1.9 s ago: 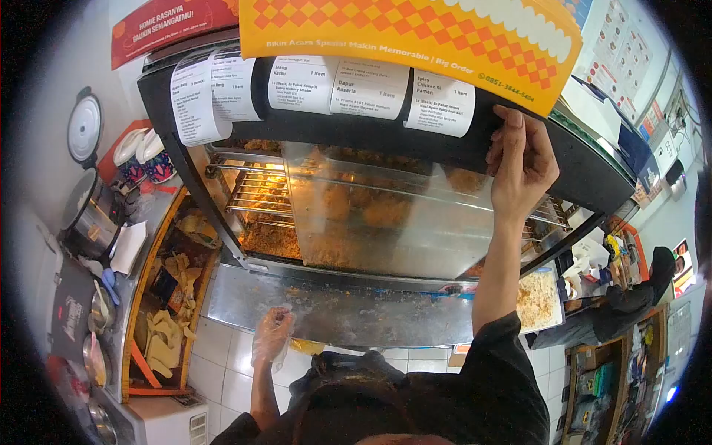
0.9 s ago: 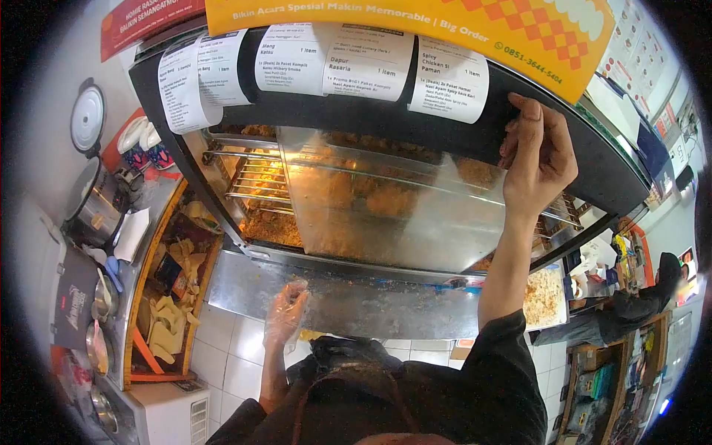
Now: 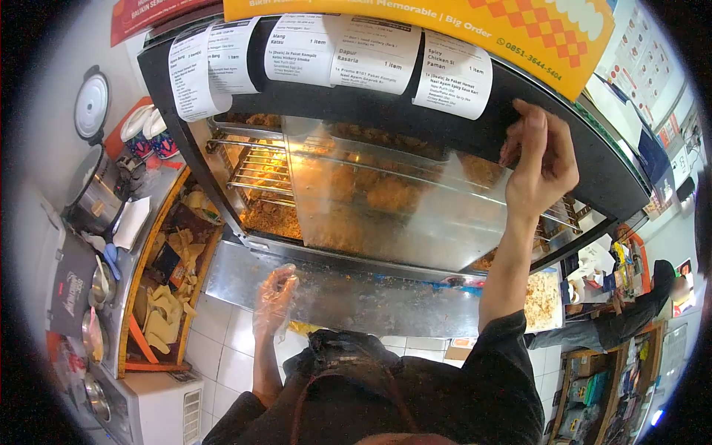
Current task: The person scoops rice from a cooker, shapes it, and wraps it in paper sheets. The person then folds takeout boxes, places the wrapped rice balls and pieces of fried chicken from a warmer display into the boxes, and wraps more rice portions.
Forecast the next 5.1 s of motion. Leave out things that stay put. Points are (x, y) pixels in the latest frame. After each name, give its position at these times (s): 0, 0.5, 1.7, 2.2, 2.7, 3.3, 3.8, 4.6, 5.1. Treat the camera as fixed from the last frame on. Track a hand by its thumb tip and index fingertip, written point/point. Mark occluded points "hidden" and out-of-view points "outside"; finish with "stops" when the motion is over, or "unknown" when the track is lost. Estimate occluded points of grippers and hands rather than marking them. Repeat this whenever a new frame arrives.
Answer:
blue plastic rice scoop: hidden hidden hidden (85, 196) (85, 196) (92, 196) (89, 180) (86, 181) (96, 175)
darker blue plastic scoop: (110, 257) (110, 257) (110, 257) (105, 253) (102, 237) stops
left hand: (295, 282)/(293, 274) (181, 317)/(187, 294) (55, 291)/(54, 294) (56, 261)/(57, 266) (67, 231)/(66, 242) (73, 198)/(64, 199) (74, 201)/(65, 205) stops
right hand: (533, 113)/(517, 104) (245, 365)/(230, 339) (81, 195)/(83, 193) (107, 254)/(111, 242) (78, 208)/(81, 213) (96, 196)/(101, 194) (93, 178)/(95, 179) (89, 171)/(82, 176) (99, 169)/(96, 171)

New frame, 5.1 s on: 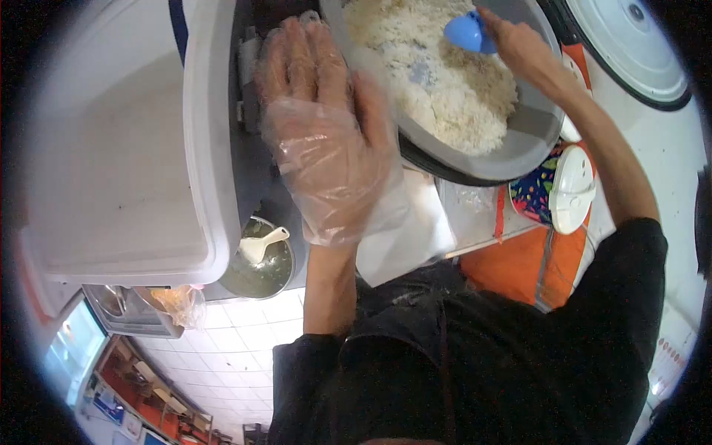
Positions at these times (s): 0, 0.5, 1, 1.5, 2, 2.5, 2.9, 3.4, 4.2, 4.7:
blue plastic rice scoop: (469, 33) (462, 100) (461, 73) (463, 86) (459, 125) (471, 101) (567, 142) (398, 235) (467, 236) hidden
left hand: (358, 76)/(326, 28) (377, 67)/(332, 22) unknown
right hand: (489, 44)/(474, 22) (484, 87)/(471, 62) (489, 66)/(474, 63) (487, 73)/(469, 64) (479, 112)/(449, 97) (504, 86)/(475, 88) (574, 160)/(556, 179) (402, 240)/(404, 214) (469, 239)/(489, 216) (446, 256)/(442, 243)

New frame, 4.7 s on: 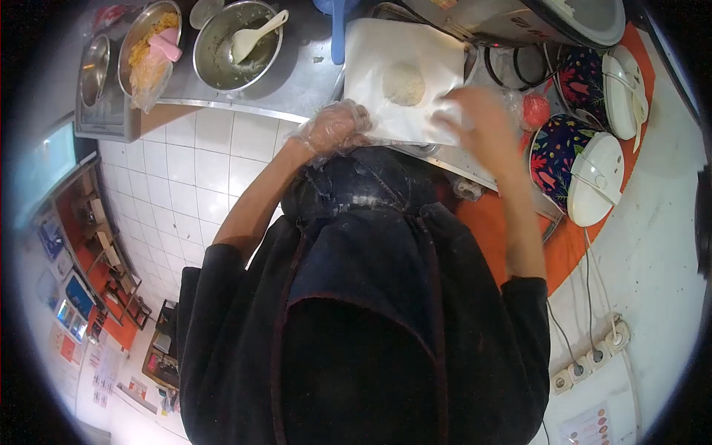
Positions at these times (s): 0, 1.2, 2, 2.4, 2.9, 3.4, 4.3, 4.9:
white paper rice wrapper: (404, 82) (403, 85) (406, 84) (407, 86) (407, 86) (407, 86) (404, 86) (395, 96)
left hand: (365, 139)/(372, 123) (363, 123)/(360, 119) (361, 126)/(358, 121) (384, 106)/(391, 106) (436, 117)/(456, 119) (401, 146)/(406, 131) (386, 131)/(387, 119) (343, 101)/(347, 87)
right hand: (443, 121)/(445, 98) (424, 145)/(423, 131) (410, 139)/(409, 133) (402, 125)/(403, 117) (459, 131)/(456, 127) (540, 121)/(556, 105) (424, 137)/(425, 131) (433, 115)/(437, 118)

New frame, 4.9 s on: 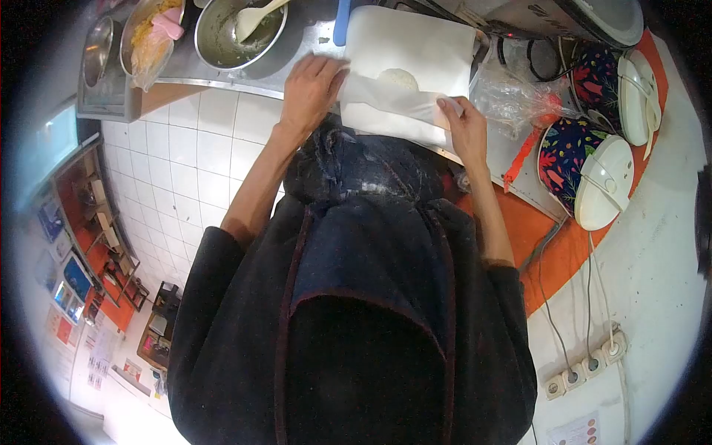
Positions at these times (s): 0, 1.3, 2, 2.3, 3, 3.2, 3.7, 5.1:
white paper rice wrapper: (403, 80) (400, 86) (400, 87) (401, 78) (389, 74) (389, 72) (296, 72) hidden
left hand: (348, 83)/(352, 68) (339, 107)/(362, 93) (370, 85)/(377, 70) (365, 73)/(374, 61) (361, 84)/(373, 71) (362, 66)/(371, 65) (288, 85)/(271, 75) unknown
right hand: (442, 102)/(446, 106) (411, 115)/(406, 105) (427, 105)/(431, 97) (425, 92)/(432, 79) (381, 63)/(409, 67) (397, 60)/(404, 51) (303, 62)/(308, 44) outside

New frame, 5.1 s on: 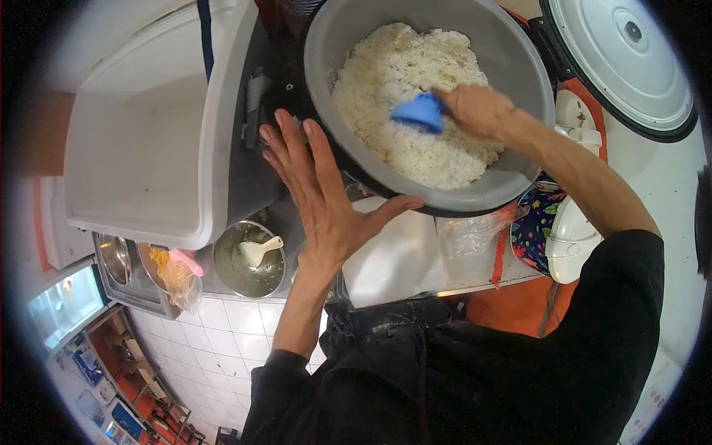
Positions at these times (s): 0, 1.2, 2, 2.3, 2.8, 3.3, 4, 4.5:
blue plastic rice scoop: (421, 112) (530, 201) (392, 260) (399, 264) hidden hidden hidden hidden
left hand: (409, 199)/(312, 127) (337, 311)/(274, 246) (375, 288)/(357, 245) (377, 289)/(359, 254) (379, 300)/(376, 294) (385, 300)/(379, 293) (382, 298)/(378, 292) (366, 307)/(364, 300)
right hand: (445, 106)/(440, 89) (535, 238)/(528, 226) (402, 270)/(402, 252) (412, 277)/(416, 254) (459, 270)/(463, 255) (421, 287)/(421, 284) (424, 285)/(421, 281) (428, 297)/(426, 294)

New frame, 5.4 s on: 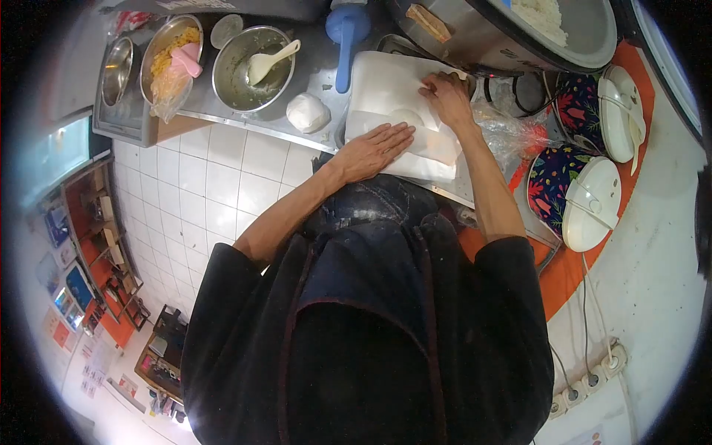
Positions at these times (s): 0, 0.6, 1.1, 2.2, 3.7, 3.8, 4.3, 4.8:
white paper rice wrapper: (405, 113) (403, 127) (408, 136) (405, 127) (346, 131) (335, 146) (292, 216) (247, 304)
left hand: (392, 157)/(409, 136) (338, 136)/(358, 125) (399, 154)/(419, 132) (372, 125)/(384, 115) (315, 135)/(325, 114) (305, 127)/(323, 112) (282, 136)/(291, 120) (290, 319)/(302, 321)
right hand: (422, 90)/(425, 79) (420, 154)/(416, 144) (450, 128)/(474, 124) (422, 147)/(427, 133) (367, 118)/(371, 118) (361, 131)/(374, 132) (314, 98)/(325, 91) (288, 334)/(303, 345)

